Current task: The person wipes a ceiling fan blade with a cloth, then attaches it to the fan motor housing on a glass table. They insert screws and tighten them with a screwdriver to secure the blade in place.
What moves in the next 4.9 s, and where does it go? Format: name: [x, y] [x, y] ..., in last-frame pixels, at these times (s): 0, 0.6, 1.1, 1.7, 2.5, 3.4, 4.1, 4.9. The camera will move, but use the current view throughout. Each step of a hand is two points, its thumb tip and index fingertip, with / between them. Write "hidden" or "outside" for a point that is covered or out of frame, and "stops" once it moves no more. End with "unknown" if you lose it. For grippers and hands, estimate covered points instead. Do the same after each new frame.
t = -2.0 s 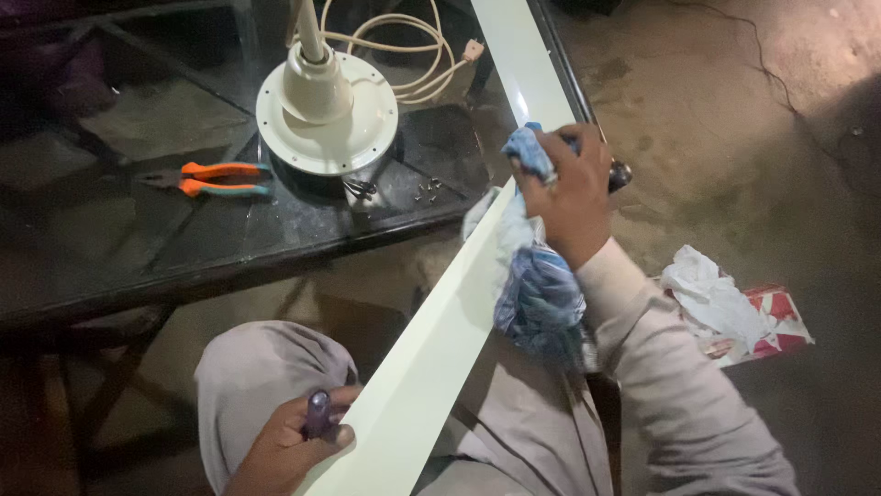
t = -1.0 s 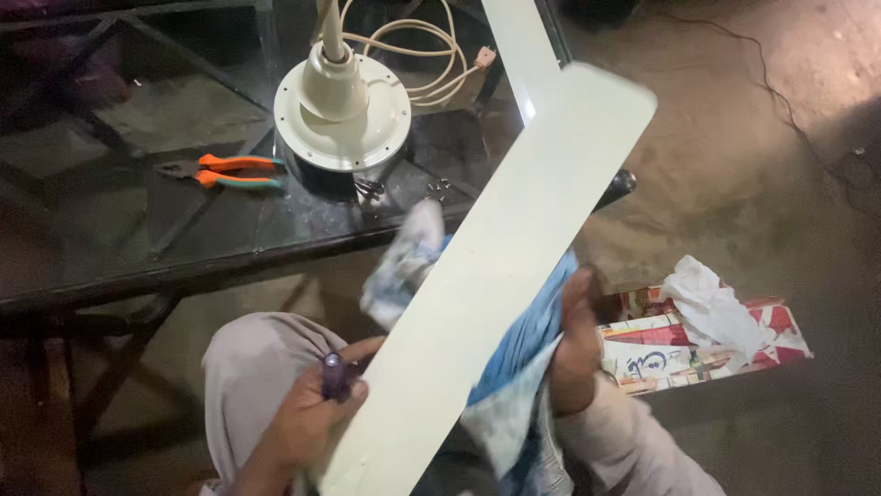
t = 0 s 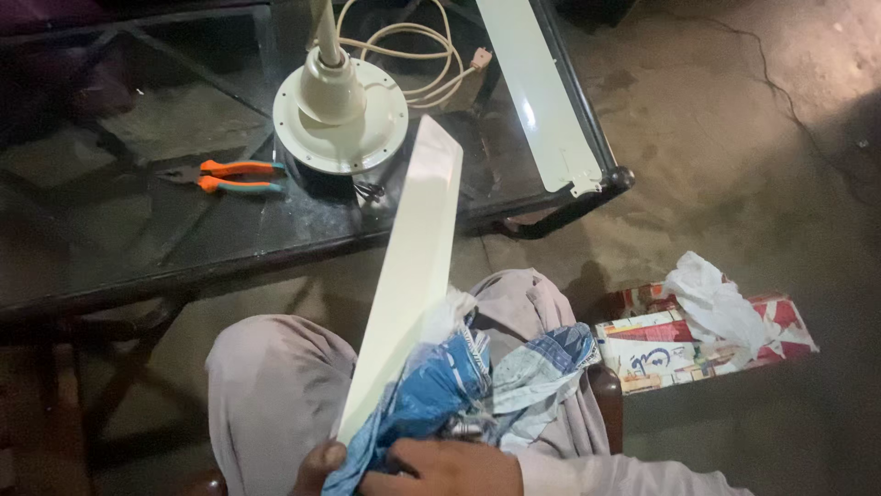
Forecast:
white fan blade: [403, 303] [437, 353] [449, 345] [404, 309] [634, 184] [570, 184] [557, 184] [539, 195]
blue and white cloth: [447, 386] [491, 284] [566, 267] [551, 259] [478, 235] stops
red and purple screwdriver: hidden hidden hidden hidden [307, 181] hidden [346, 189] [344, 183]
left hand: [383, 425]/[416, 385] [388, 445]/[417, 383] [368, 468]/[405, 388] [312, 440]/[364, 361] [337, 174]/[324, 170] [369, 161]/[362, 174] [368, 214]/[332, 205] [333, 198]/[335, 183]
right hand: outside/[376, 485] [491, 242]/[451, 181] [611, 185]/[582, 154] [576, 270]/[583, 236] [578, 179]/[593, 140] [545, 169]/[560, 151] [538, 170]/[549, 165] [532, 184]/[537, 179]

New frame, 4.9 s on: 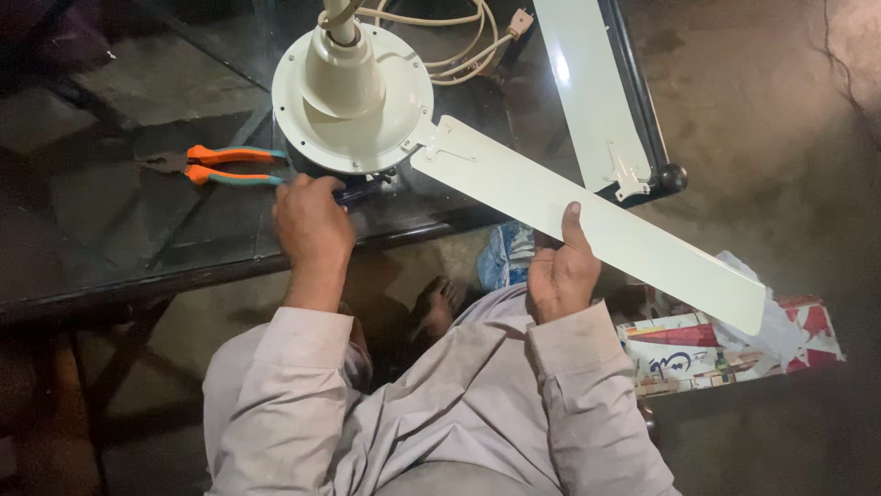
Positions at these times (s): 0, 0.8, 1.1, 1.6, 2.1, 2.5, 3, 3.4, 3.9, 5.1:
white fan blade: [581, 220] [570, 220] [565, 226] [567, 196] [619, 152] [628, 120] [642, 104] [591, 100] [589, 132] [583, 148]
red and purple screwdriver: [351, 194] [325, 195] stops
left hand: [337, 206]/[339, 188] [448, 169]/[460, 167] [445, 169]/[457, 167] [442, 162]/[453, 154] [470, 142]/[466, 117] [451, 120]/[450, 93] [474, 108]/[472, 89] [469, 122]/[471, 102] [472, 137]/[476, 120] [469, 140]/[479, 130]
right hand: [575, 208]/[580, 199] [572, 215]/[562, 204] [492, 280]/[490, 247] [478, 226]/[483, 220] [465, 209]/[468, 190] [487, 125]/[461, 109] [498, 171]/[497, 157] [507, 207]/[513, 202] [495, 213]/[501, 207] [475, 208]/[484, 196]

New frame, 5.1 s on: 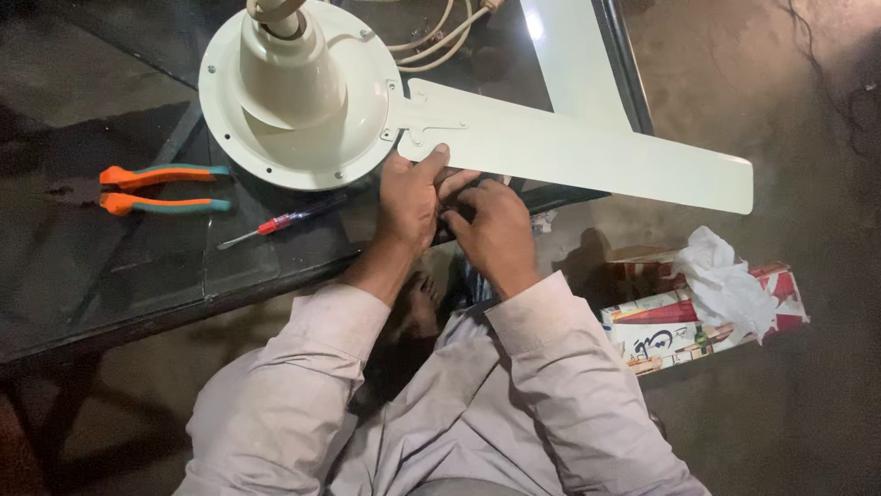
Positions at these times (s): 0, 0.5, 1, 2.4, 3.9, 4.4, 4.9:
white fan blade: [571, 152] [562, 150] [581, 161] [569, 209] [581, 185] stops
small metal screw: hidden [466, 179] [390, 134] [385, 142] [393, 132] [392, 134] [385, 138]
left hand: [442, 143]/[452, 129] [441, 146]/[448, 129] [446, 157]/[442, 140] [426, 173]/[434, 155] [444, 162]/[446, 141] [434, 161]/[440, 123] [439, 159]/[438, 132]
right hand: [451, 217]/[460, 203] [467, 189]/[468, 173] [393, 124]/[385, 111] [401, 157]/[392, 138] [402, 127]/[395, 117] [398, 132]/[393, 119] [476, 101]/[484, 94]

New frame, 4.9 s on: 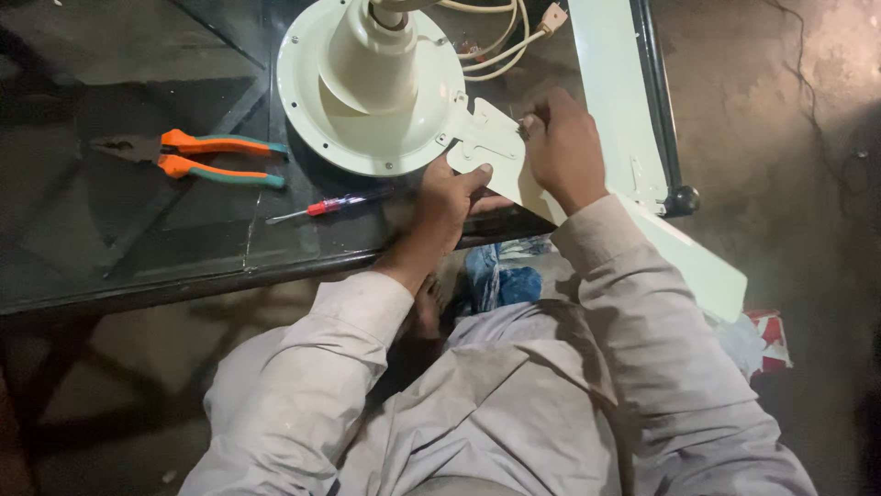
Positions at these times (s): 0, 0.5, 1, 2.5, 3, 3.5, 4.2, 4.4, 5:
white fan blade: [613, 214] [640, 214] [643, 212] [618, 207] stops
left hand: [485, 168]/[485, 142] [498, 157]/[514, 159] [515, 172]/[516, 160] [510, 182]/[512, 174] [507, 184]/[509, 170] [495, 195]/[506, 176] [492, 202]/[490, 173] [496, 199]/[503, 185] [496, 202]/[503, 180]
right hand: [527, 119]/[536, 114] [534, 114]/[543, 111] [527, 114]/[538, 111] [458, 144]/[453, 134] [456, 150]/[450, 136] [456, 154]/[447, 139] [448, 146]/[451, 130] [442, 146]/[445, 133] [442, 140]/[442, 129]

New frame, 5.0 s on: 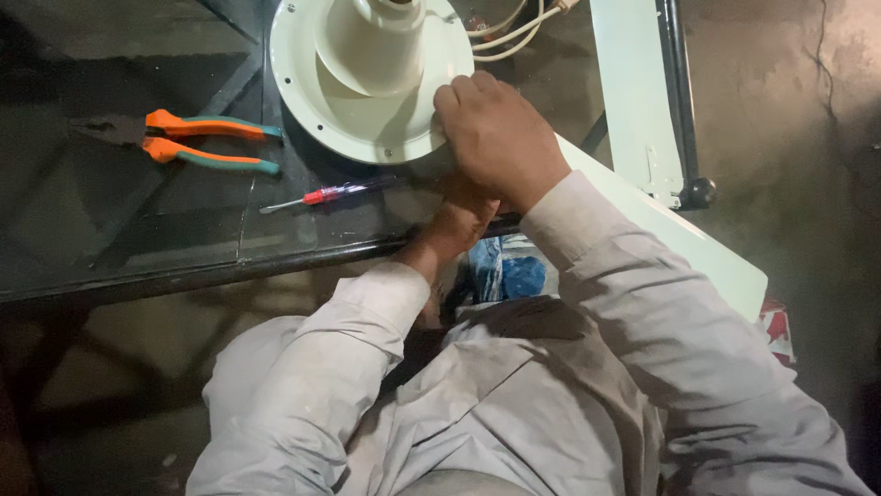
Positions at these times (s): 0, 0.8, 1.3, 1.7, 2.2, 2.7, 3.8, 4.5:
white fan blade: [624, 200] [633, 199] [630, 200] [617, 196] [618, 196] [623, 200] [606, 198] [618, 176]
left hand: [501, 192]/[509, 169] [495, 185]/[510, 167] [502, 175]/[510, 159] [491, 183]/[494, 164] [491, 182]/[496, 157] [503, 183]/[511, 172] [518, 160]/[525, 148] [499, 141]/[510, 134]
right hand: [447, 126]/[448, 115] [450, 135]/[457, 113] [448, 137]/[455, 117] [446, 126]/[461, 115] [447, 130]/[458, 118] [454, 124]/[461, 109] [525, 252]/[531, 243] [534, 211]/[547, 208]

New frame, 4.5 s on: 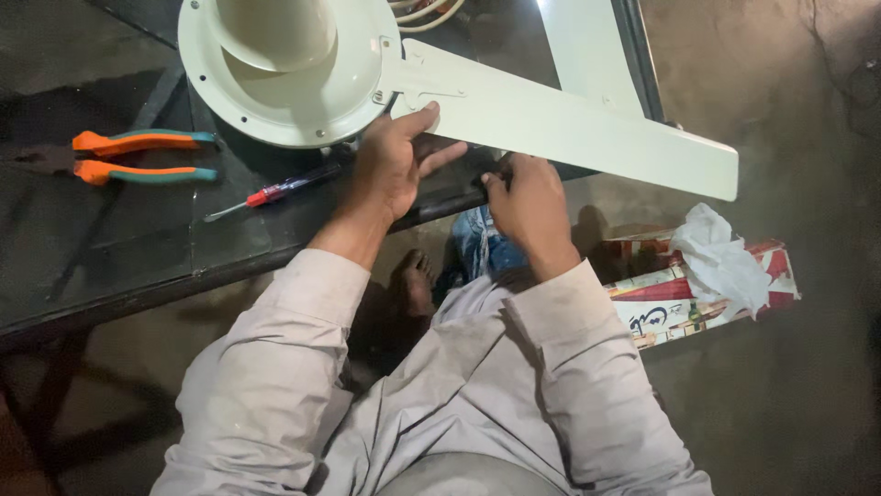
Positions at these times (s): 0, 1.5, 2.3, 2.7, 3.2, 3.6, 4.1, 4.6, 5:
white fan blade: [562, 127] [550, 98] [574, 84] [589, 100] [606, 106] [620, 118] [616, 121] [623, 125] [628, 133]
small metal screw: hidden [474, 165] [395, 35] [385, 21] [391, 30] [385, 32] [380, 31] [383, 35] [384, 42]
right hand: [488, 178]/[502, 173] [479, 169]/[479, 163] [402, 43]/[405, 28] [396, 17]/outside [402, 25]/[396, 9] [397, 29]/[391, 14] [401, 32]/[385, 16] [397, 29]/[388, 13] [398, 39]/[389, 22]

